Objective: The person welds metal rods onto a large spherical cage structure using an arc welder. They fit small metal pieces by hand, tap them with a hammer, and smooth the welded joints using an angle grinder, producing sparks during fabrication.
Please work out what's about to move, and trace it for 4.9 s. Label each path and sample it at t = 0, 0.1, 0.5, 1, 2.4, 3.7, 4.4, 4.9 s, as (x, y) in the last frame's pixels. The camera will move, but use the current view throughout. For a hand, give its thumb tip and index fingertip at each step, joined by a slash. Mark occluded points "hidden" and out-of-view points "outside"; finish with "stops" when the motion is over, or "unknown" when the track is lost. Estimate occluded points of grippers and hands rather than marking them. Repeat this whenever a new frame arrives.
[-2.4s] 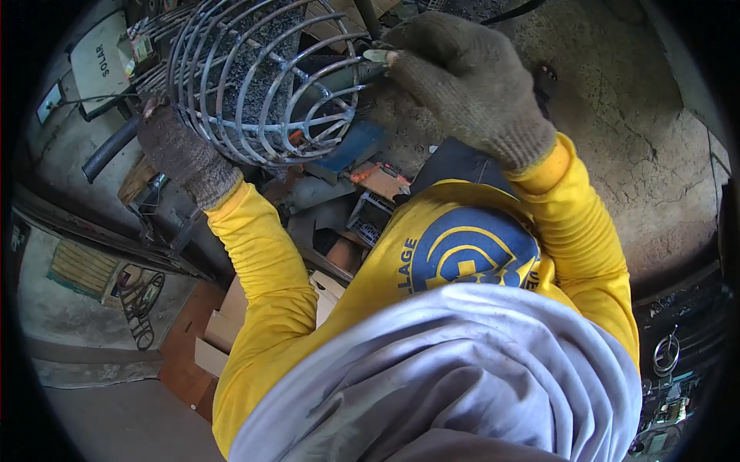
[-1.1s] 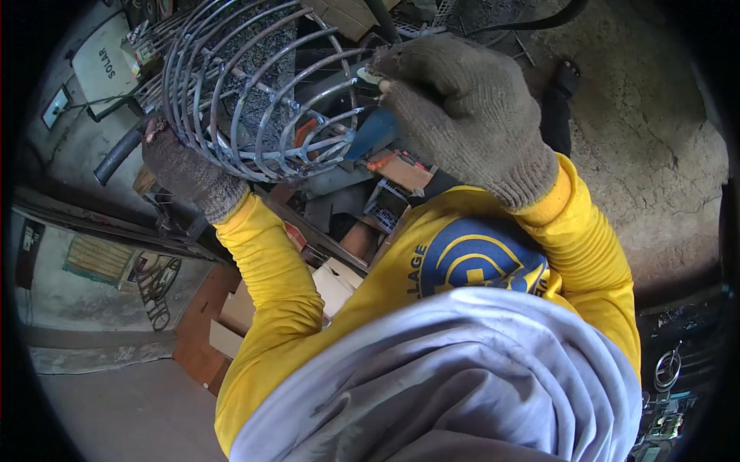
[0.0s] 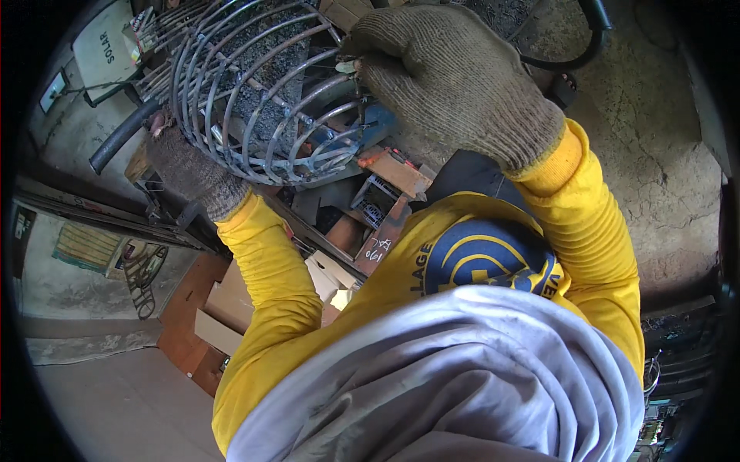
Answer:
small white chalk piece: (347, 67) (361, 66) (376, 64) (377, 70) (377, 41) (353, 172) hidden hidden
left hand: (189, 107)/(186, 105) (184, 111)/(184, 104) (183, 111)/(184, 103) (194, 108)/(188, 102) (174, 122)/(178, 110) (211, 172)/(201, 154) (264, 121)/(262, 116) (274, 131)/(269, 132)
right hand: (382, 68)/(369, 47) (386, 73)/(375, 48) (398, 73)/(397, 45) (396, 83)/(395, 61) (405, 44)/(389, 26) (385, 177)/(368, 151) unknown

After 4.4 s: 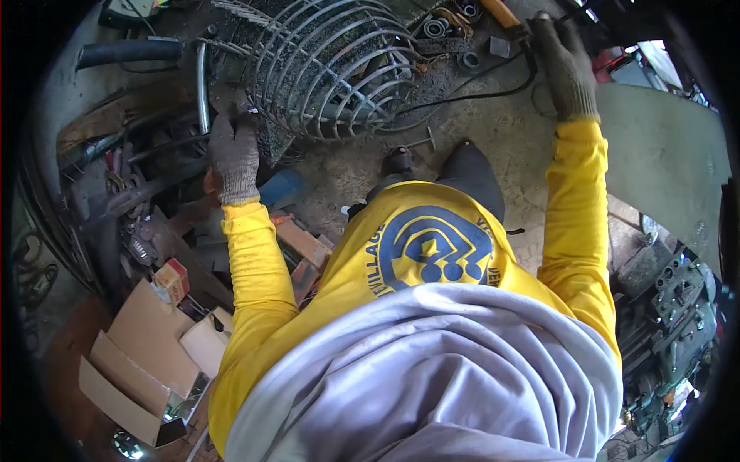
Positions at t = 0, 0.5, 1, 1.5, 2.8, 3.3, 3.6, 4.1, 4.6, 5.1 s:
orange angle grinder: (499, 13) outside outside (545, 40) (508, 97) (505, 94) (505, 93) (502, 96) stops
left hand: (248, 117)/(240, 116) (243, 136)/(229, 140) (507, 117)/(463, 89) (617, 123)/(568, 61) (579, 118)/(543, 89) (574, 118)/(539, 83) (573, 118)/(534, 87) (571, 118)/(532, 91) (574, 118)/(537, 93) (571, 116)/(541, 91)
right hand: (535, 21)/(534, 23) (477, 8)/(459, 11) (538, 74)/(530, 53) (594, 157)/(574, 123) (604, 151)/(585, 97) (601, 153)/(582, 101) (602, 152)/(584, 102) (601, 155)/(581, 99) (602, 152)/(581, 103) (598, 152)/(576, 96)

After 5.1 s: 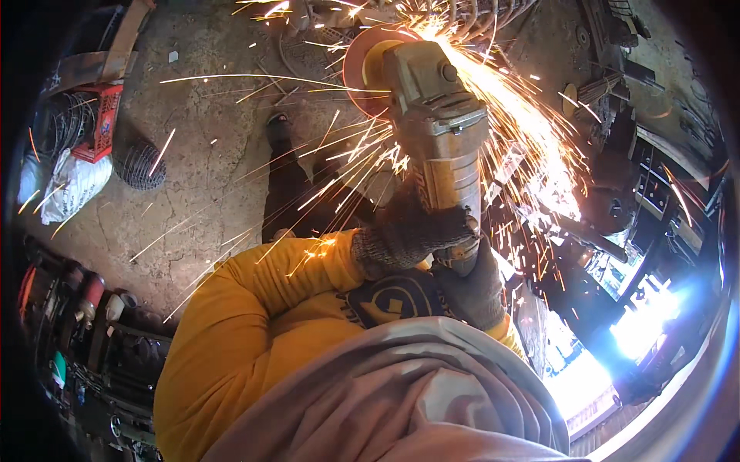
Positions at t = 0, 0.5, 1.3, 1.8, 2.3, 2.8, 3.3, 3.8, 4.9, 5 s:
orange angle grinder: (439, 142) (438, 140) (451, 152) (455, 146) (452, 146) (453, 144) (457, 146) (453, 140) (450, 151) (460, 147)
left hand: (466, 224)/(462, 184) (468, 219)/(461, 186) (477, 227)/(472, 186) (483, 222)/(476, 178) (483, 227)/(473, 180) (483, 222)/(473, 178) (479, 224)/(475, 185) (482, 215)/(477, 178) (482, 226)/(479, 183) (488, 224)/(482, 181)
right hand: (431, 266)/(463, 218) (431, 265)/(461, 221) (440, 267)/(469, 222) (449, 260)/(474, 216) (449, 262)/(473, 218) (449, 262)/(472, 218) (453, 259)/(475, 217) stops

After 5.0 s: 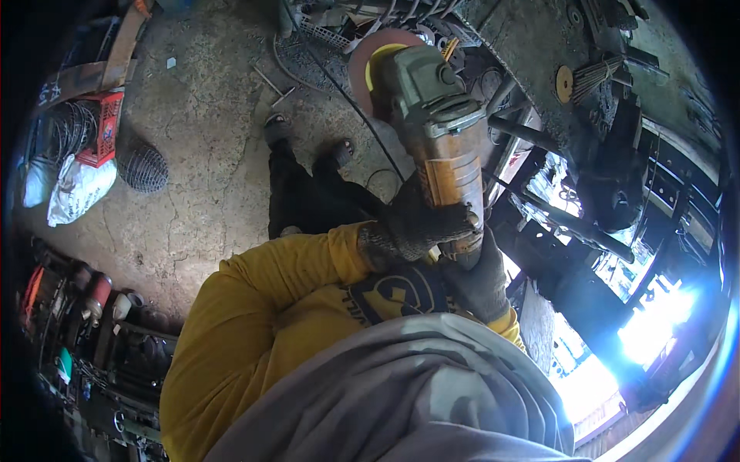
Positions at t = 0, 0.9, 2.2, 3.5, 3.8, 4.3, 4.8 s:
orange angle grinder: (442, 140) (449, 133) (444, 126) (462, 126) (462, 125) (464, 124) (458, 121)
left hand: (470, 221)/(466, 175) (483, 212)/(472, 165) (479, 199)/(475, 165) (488, 197)/(475, 159) (488, 198)/(480, 160) stops
right hand: (441, 263)/(466, 215) (453, 251)/(475, 208) (448, 248)/(469, 202) (464, 245)/(481, 201) (464, 242)/(482, 200) (466, 241)/(484, 202) (460, 238)/(476, 200)

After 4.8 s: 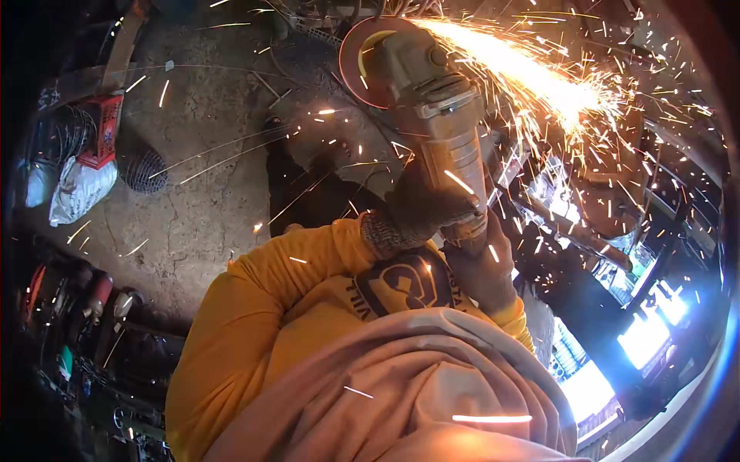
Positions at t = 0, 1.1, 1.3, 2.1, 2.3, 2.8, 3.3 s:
orange angle grinder: (441, 124) (548, 159) (534, 116) (552, 56) (550, 53) (546, 46) (560, 61)
left hand: (471, 202)/(465, 167) (539, 239)/(537, 175) (543, 188)/(537, 146) (232, 167)/(223, 155) (214, 192)/(202, 179) (198, 155)/(198, 152) (171, 60)/(172, 59)
right hand: (446, 244)/(464, 205) (471, 245)/(476, 217) (466, 215)/(470, 183) (497, 104)/(494, 99) (497, 95)/(496, 95) (498, 97)/(490, 96) (518, 131)/(564, 143)

